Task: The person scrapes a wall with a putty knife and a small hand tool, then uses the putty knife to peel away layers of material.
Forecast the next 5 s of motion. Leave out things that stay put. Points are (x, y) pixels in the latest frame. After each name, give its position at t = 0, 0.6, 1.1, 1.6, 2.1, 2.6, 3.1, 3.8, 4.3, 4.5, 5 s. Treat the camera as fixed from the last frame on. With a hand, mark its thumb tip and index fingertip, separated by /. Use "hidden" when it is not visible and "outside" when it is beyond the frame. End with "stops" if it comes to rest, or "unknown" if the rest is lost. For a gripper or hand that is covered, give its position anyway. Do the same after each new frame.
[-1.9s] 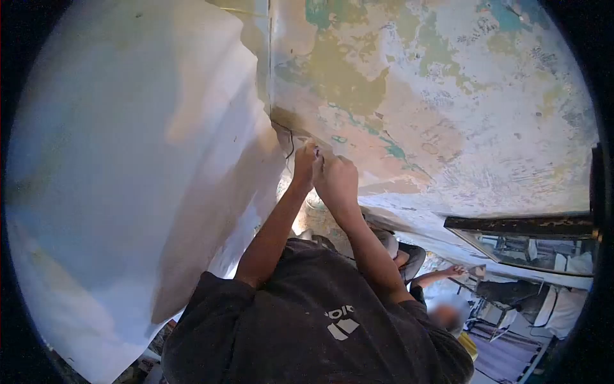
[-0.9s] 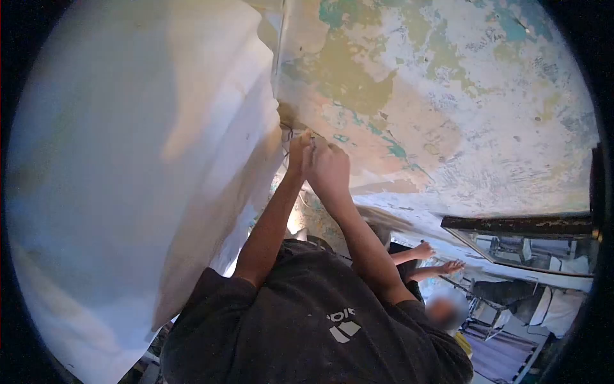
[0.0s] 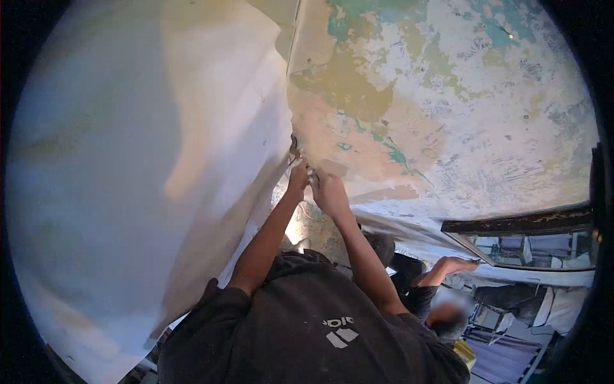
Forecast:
metal putty knife with dark handle: (309, 170) (331, 198) (339, 208) (338, 218) (337, 221) (337, 222) (338, 226) (339, 228) (346, 228) (343, 223) (346, 210)
left hand: (304, 155)/(311, 160) (322, 184)/(320, 184) (307, 155)/(294, 155) (309, 152)/(297, 153) (306, 152)/(299, 153) (305, 151)/(297, 153) (302, 147)/(296, 150) (305, 177)/(298, 179) (322, 205)/(313, 194) (328, 210)/(323, 206) (332, 206)/(327, 200)
right hand: (314, 178)/(317, 176) (342, 226)/(339, 220) (350, 233)/(349, 230) (351, 240)/(350, 236) (352, 242)/(352, 239) (353, 242)/(354, 240) (353, 244)/(353, 243) (353, 246)/(353, 245) (360, 244)/(359, 241) (358, 241)/(358, 236) (361, 230)/(366, 224)

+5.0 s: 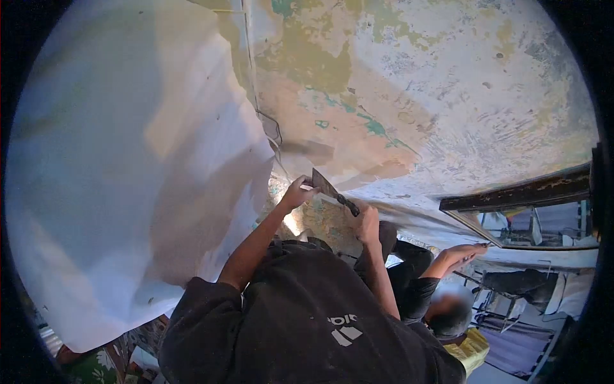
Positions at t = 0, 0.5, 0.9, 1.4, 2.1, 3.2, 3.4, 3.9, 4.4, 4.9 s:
metal putty knife with dark handle: (332, 191) (334, 188) (339, 187) (347, 173) (352, 174) (343, 166) (340, 164) (334, 164) (334, 161) (333, 158)
left hand: (318, 189)/(314, 183) (321, 185)/(310, 178) (322, 177)/(318, 176) (351, 163)/(342, 176) (348, 157)/(341, 168) (338, 154)/(336, 156) (335, 156)/(333, 156) (333, 163)/(333, 161) (329, 149)/(324, 164) (329, 144)/(328, 157)
right hand: (347, 210)/(352, 204) (351, 209)/(355, 205) (352, 207)/(354, 201) (354, 192)/(356, 187) (357, 189)/(360, 183) (349, 182)/(350, 174) (346, 178)/(347, 167) (337, 182)/(344, 163) (342, 179)/(345, 174) (339, 175)/(342, 169)

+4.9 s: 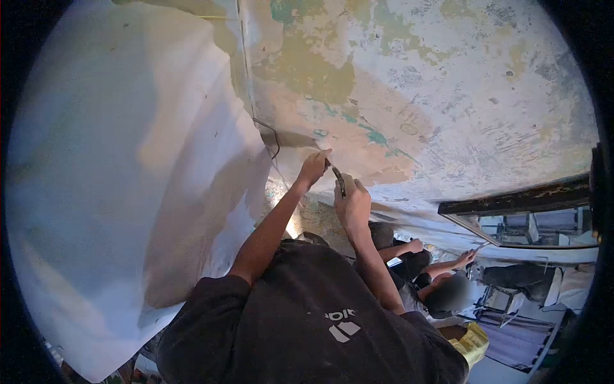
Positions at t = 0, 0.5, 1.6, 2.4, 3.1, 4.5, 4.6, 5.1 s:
metal putty knife with dark handle: (333, 168) (320, 163) (313, 155) (303, 157) (297, 154) (298, 150) (296, 151) (291, 152)
left hand: (328, 153)/(327, 166) (312, 144)/(314, 149) (306, 146)/(305, 145) (297, 148)/(296, 146) (292, 151)/(291, 148) (295, 143)/(293, 141) (293, 145)/(291, 142) (289, 147)/(286, 139)
right hand: (340, 187)/(343, 181) (318, 174)/(322, 169) (314, 168)/(317, 160) (301, 169)/(304, 162) (296, 164)/(300, 159) (297, 163)/(303, 164) (295, 163)/(297, 157) (289, 163)/(291, 156)

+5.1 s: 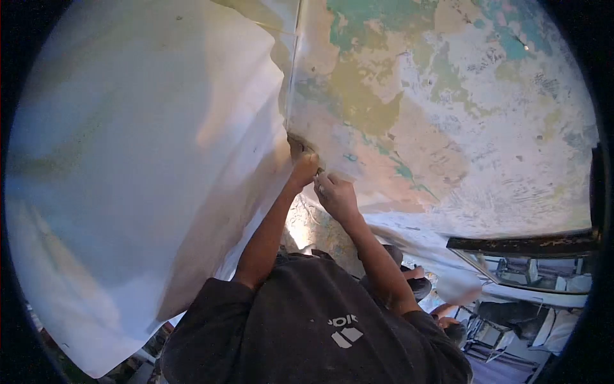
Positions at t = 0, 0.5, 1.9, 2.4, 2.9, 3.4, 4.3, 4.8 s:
metal putty knife with dark handle: (319, 172) (322, 190) (322, 169) (323, 168) (315, 169) (318, 188) (340, 252) (345, 253)
left hand: (315, 165)/(313, 157) (302, 150)/(303, 151) (314, 153)/(309, 159) (321, 161)/(318, 160) (314, 162)/(311, 157) (315, 183)/(315, 184) (325, 172)/(311, 156) (333, 176)/(322, 157)
right hand: (317, 185)/(320, 178) (324, 200)/(329, 200) (322, 179)/(327, 174) (319, 181)/(324, 179) (313, 177)/(320, 175) (320, 203)/(323, 200) (341, 257)/(347, 258) (346, 259)/(352, 257)

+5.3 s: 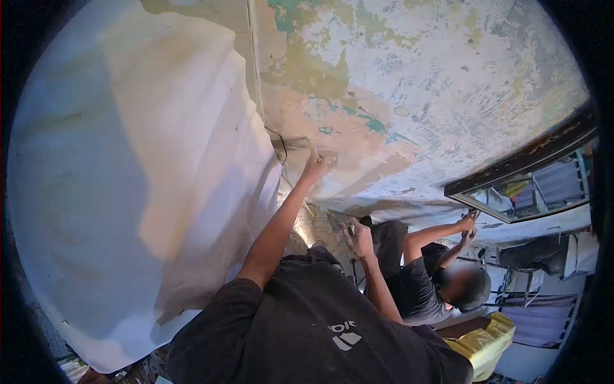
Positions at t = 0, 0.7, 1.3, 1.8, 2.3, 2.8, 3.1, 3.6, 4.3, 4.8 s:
metal putty knife with dark handle: (342, 224) (343, 223) (327, 175) (327, 160) (320, 153) (324, 162) (323, 164) (320, 159) (320, 157) (318, 162)
left hand: (329, 159)/(307, 142) (332, 160)/(315, 146) (330, 169)/(324, 178) (325, 153)/(327, 155) (327, 153)/(325, 151) (326, 157)/(325, 159) (321, 153)/(325, 156) (319, 150)/(320, 154) (314, 141)/(320, 146) (321, 152)/(320, 155)
right hand: (344, 230)/(350, 225) (345, 228)/(351, 225) (328, 185)/(329, 175) (320, 168)/(323, 156) (314, 159)/(318, 149) (317, 174)/(320, 161) (316, 177)/(321, 162) (314, 172)/(319, 155) (315, 169)/(319, 156) (314, 176)/(318, 162)

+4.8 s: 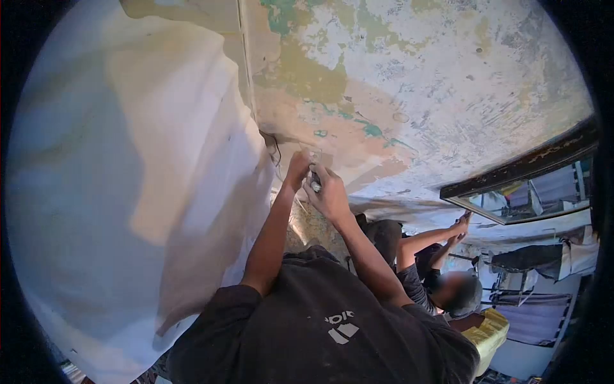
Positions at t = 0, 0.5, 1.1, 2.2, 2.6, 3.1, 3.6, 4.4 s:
metal putty knife with dark handle: (313, 168) (323, 181) (326, 181) (340, 170) (336, 168) (332, 172) (326, 177) (328, 182)
left hand: (316, 156)/(315, 159) (317, 168)/(320, 177) (321, 169)/(323, 177) (336, 157)/(338, 168) (333, 159)/(333, 166) (324, 163)/(326, 166) (318, 165)/(320, 171) (320, 167)/(320, 173)
right hand: (308, 184)/(313, 169) (322, 198)/(328, 187) (326, 195)/(331, 183) (338, 180)/(346, 178) (337, 178)/(343, 173) (334, 184)/(342, 181) (326, 191)/(335, 184) (331, 203)/(343, 194)

